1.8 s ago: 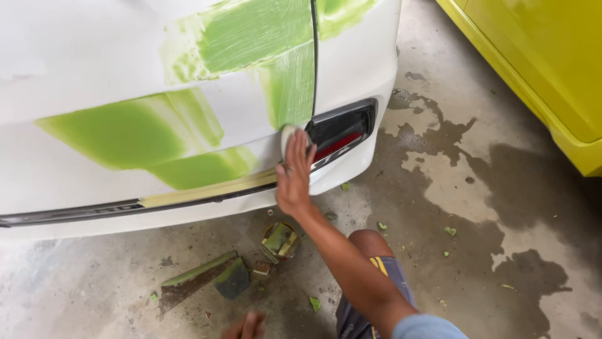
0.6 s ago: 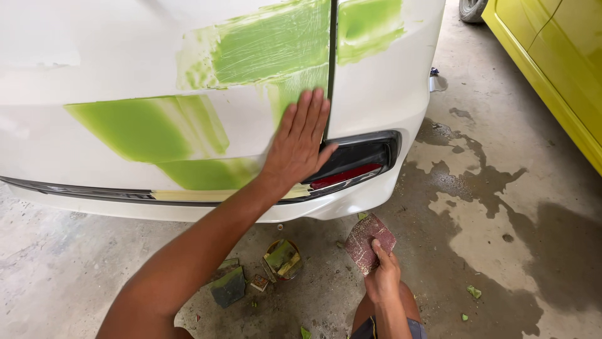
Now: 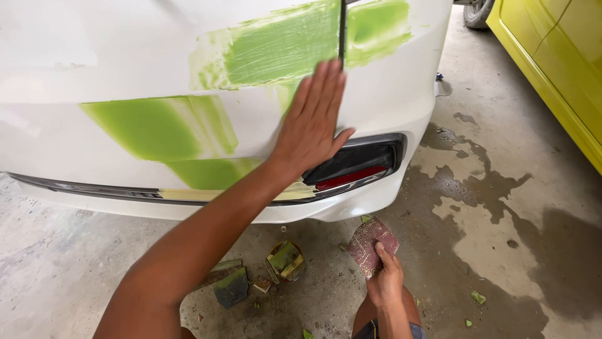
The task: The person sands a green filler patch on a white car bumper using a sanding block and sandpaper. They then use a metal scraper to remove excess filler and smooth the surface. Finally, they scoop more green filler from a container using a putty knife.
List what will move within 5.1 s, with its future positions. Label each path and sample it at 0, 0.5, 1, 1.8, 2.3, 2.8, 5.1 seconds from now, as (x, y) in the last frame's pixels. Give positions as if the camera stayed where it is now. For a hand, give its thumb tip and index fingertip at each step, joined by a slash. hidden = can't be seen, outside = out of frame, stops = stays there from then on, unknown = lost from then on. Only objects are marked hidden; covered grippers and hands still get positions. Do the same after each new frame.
reddish sandpaper with pale backing: (372, 245) (374, 245) (372, 245) (374, 243) (375, 243) (376, 245) (244, 66)
left hand: (359, 126)/(344, 73) (304, 153)/(296, 106) (371, 101)/(357, 20) (325, 120)/(309, 40) (362, 125)/(343, 59) (357, 122)/(341, 56) (315, 319)/(312, 327)
right hand: (379, 245)/(375, 237) (380, 246)/(378, 240) (378, 245)/(377, 239) (379, 245)/(379, 238) (380, 245)/(380, 240) (383, 245)/(381, 239) (263, 100)/(228, 63)

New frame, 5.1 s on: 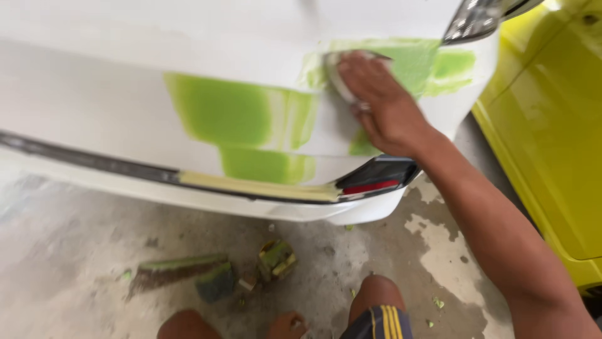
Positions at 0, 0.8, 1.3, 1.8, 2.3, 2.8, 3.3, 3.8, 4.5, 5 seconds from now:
reddish sandpaper with pale backing: (353, 73) (239, 103) (297, 105) (351, 265) (362, 282) (353, 257) (276, 166) (272, 163) (353, 248) (389, 261)
left hand: (310, 317)/(304, 325) (306, 332)/(301, 330) (299, 334)/(295, 330) (215, 105)/(154, 92) (300, 119)/(242, 107) (303, 157)/(255, 143) (287, 274)/(268, 248) (279, 278)/(258, 253) (191, 154)/(153, 149) (224, 149)/(188, 153)
right hand: (355, 106)/(343, 67) (235, 123)/(212, 93) (287, 128)/(280, 94) (345, 277)/(350, 249) (361, 282)/(365, 279) (351, 268)/(349, 244) (272, 180)/(256, 160) (259, 178)/(253, 156) (348, 256)/(351, 232) (386, 262)/(389, 245)

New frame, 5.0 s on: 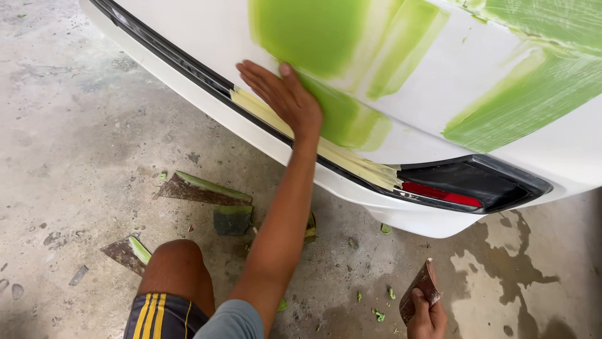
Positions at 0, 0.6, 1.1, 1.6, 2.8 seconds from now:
reddish sandpaper with pale backing: (420, 290) (419, 289) (413, 284) (409, 280) (389, 254)
left hand: (281, 70)/(242, 64) (424, 153)/(363, 134) (256, 59)/(225, 63) (378, 126)/(320, 118) (496, 128)/(443, 52)
right hand: (417, 290)/(429, 272) (417, 289)/(423, 272) (412, 284)/(415, 273) (409, 278)/(406, 266) (387, 252)/(382, 247)

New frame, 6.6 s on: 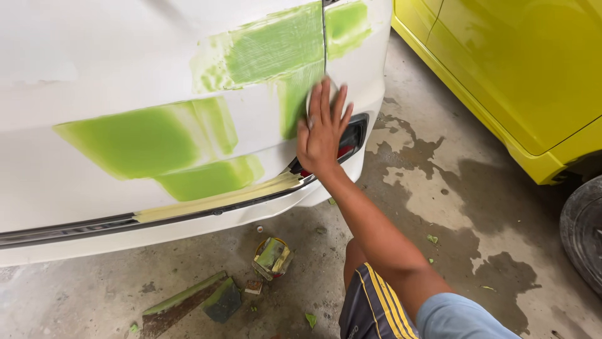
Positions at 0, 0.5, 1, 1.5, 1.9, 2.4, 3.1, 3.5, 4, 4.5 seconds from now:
reddish sandpaper with pale backing: (322, 99) (295, 128) (308, 147) (298, 310) (298, 306) (256, 284) (256, 284) (256, 284) (252, 277) outside
long rusty metal scraper: (182, 304) (182, 304) (182, 304) (182, 304) (182, 304) (182, 304) (169, 312) (161, 329) outside outside
right hand: (303, 117)/(317, 84) (284, 149)/(280, 119) (295, 161)/(304, 136) (279, 318)/(301, 322) (287, 315)/(288, 312) outside (253, 293)/(256, 287) (219, 304)/(218, 300) (245, 299)/(240, 287) outside

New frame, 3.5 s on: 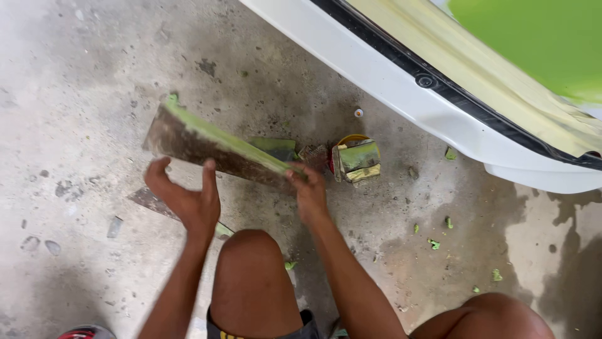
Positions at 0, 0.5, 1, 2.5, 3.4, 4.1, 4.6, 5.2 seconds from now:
reddish sandpaper with pale backing: (315, 158) (317, 153) (290, 283) (379, 194) (315, 283) (387, 226) stops
long rusty metal scraper: (216, 149) (134, 149) (177, 218) (467, 307) (284, 226) outside hidden hidden
left hand: (210, 162)/(167, 157) (179, 182)/(174, 172) (177, 261)/(191, 219) outside (297, 334)/outside outside unknown
right hand: (288, 170)/(287, 163) (301, 174)/(306, 160) (300, 292)/(313, 286) outside/(451, 331) outside outside unknown

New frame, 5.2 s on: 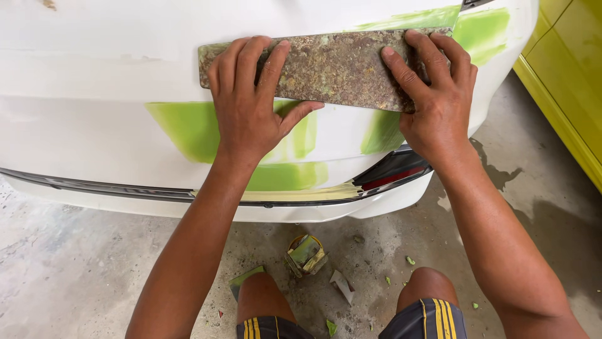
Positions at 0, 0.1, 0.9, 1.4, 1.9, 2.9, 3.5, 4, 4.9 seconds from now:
long rusty metal scraper: (326, 70) (326, 69) (322, 130) (361, 104) (384, 44) (383, 56) (381, 76) (379, 93) (385, 70)
left hand: (327, 101)/(286, 48) (325, 102)/(284, 48) (306, 152)/(295, 110) (331, 128)/(337, 97) (380, 81)/(363, 36) (380, 92)/(362, 52) (377, 108)/(360, 73) (371, 126)/(356, 91) (380, 108)/(363, 65)
right hand: (422, 90)/(389, 50) (420, 90)/(388, 49) (381, 123)/(381, 115) (430, 101)/(428, 87) (472, 57)/(450, 24) (462, 72)/(445, 32) (457, 92)/(438, 58) (451, 106)/(434, 76) (453, 87)/(447, 54)

